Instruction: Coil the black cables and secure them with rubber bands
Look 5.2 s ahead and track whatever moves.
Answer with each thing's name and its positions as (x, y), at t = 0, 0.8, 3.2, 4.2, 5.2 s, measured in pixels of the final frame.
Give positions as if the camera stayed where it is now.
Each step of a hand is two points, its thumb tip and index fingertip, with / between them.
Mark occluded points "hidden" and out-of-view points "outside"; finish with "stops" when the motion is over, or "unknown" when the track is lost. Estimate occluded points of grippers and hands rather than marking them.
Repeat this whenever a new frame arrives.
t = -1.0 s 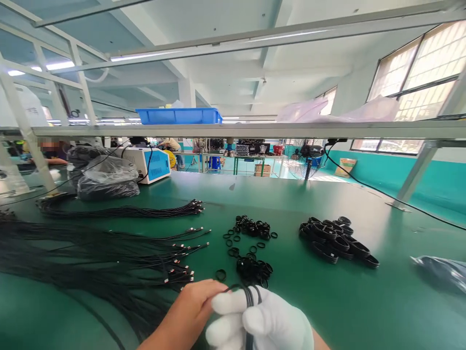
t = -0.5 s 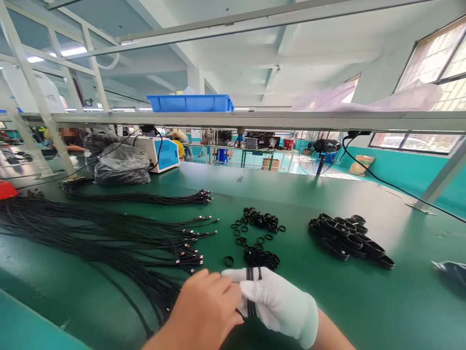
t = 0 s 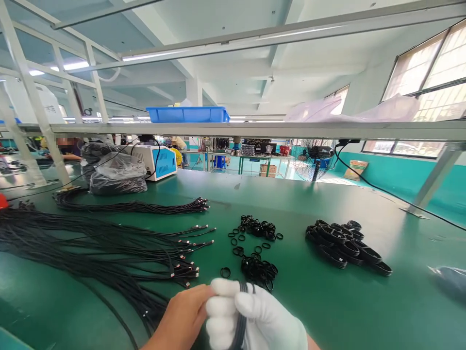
black cable: (241, 313) (228, 332) (238, 334) (233, 314) (228, 337)
left hand: (216, 298)/(221, 312) (222, 325)/(213, 313) (225, 314)/(244, 317) (229, 310)/(227, 302) (223, 312)/(221, 317)
right hand: (243, 300)/(223, 288) (218, 348)/(200, 345) (256, 331)/(236, 294) outside outside/(207, 333)

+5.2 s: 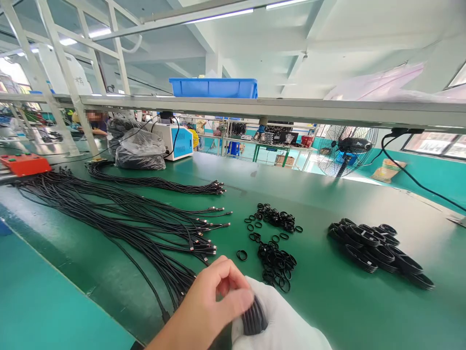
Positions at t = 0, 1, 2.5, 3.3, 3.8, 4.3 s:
black cable: (253, 315) (253, 327) (254, 295) (287, 259) (269, 262) (264, 264)
left hand: (250, 292)/(246, 296) (246, 310)/(247, 309) (235, 280)/(245, 283) (242, 247)/(241, 250) (258, 264)/(254, 277) (238, 278)/(250, 266)
right hand: outside/(227, 306) outside/(228, 313) (240, 327)/(235, 310) (271, 247)/(272, 246) (264, 272)/(267, 264) (252, 287)/(247, 257)

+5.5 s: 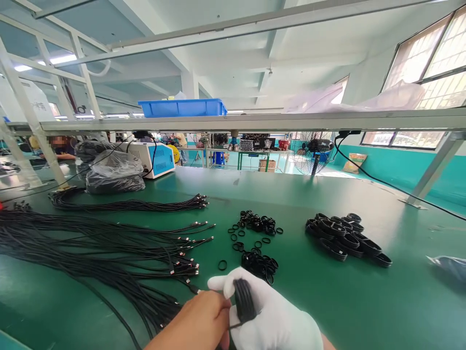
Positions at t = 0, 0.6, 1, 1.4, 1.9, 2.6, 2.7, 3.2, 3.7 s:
black cable: (243, 301) (248, 288) (227, 292) (234, 303) (231, 287) (228, 293) (228, 295) (226, 286) (227, 285)
right hand: (246, 344)/(234, 290) (250, 311)/(225, 262) (231, 300)/(216, 285) (221, 296)/(221, 290) (219, 323)/(220, 287) (222, 331)/(218, 295) (221, 335)/(215, 297) (221, 316)/(216, 282) (231, 301)/(220, 280)

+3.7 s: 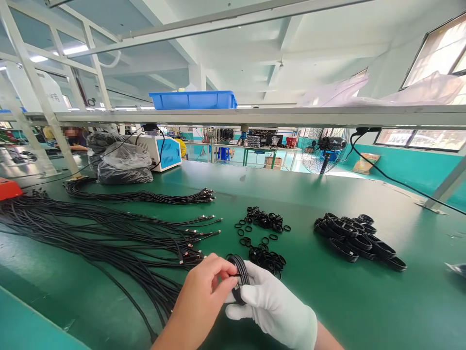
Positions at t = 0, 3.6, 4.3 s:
black cable: (239, 278) hidden (316, 229)
black cable: hidden (204, 242) (236, 303)
left hand: (233, 276)/(237, 285) (168, 207)/(181, 200) (232, 282)/(234, 303)
right hand: (244, 293)/(231, 272) (273, 235)/(249, 239) (235, 335)/(203, 339)

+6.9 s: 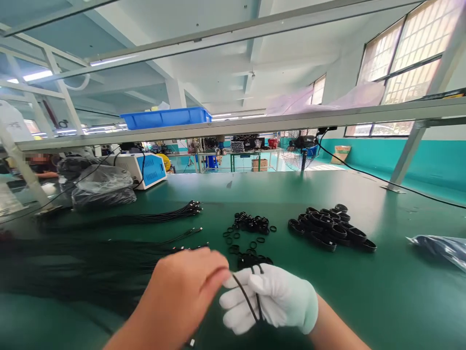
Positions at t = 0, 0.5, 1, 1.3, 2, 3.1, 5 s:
black cable: (249, 297) (261, 276) (251, 292) (248, 302) (237, 327) (229, 334) hidden
left hand: (225, 273)/(227, 285) (218, 276)/(220, 294) unknown
right hand: (253, 281)/(232, 283) (267, 267)/(248, 257) (248, 287)/(231, 284) (246, 310)/(222, 298) (236, 345)/(210, 346) (219, 330)/(207, 334) unknown

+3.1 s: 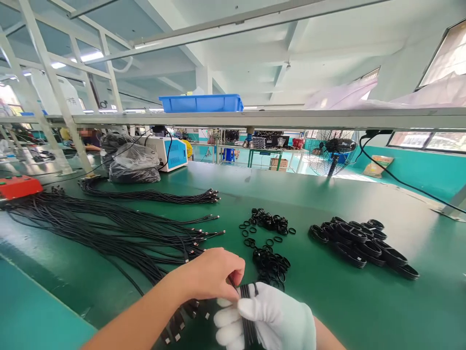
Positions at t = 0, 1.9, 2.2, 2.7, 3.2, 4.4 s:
black cable: (247, 313) hidden hidden (269, 332) (253, 312) (251, 294)

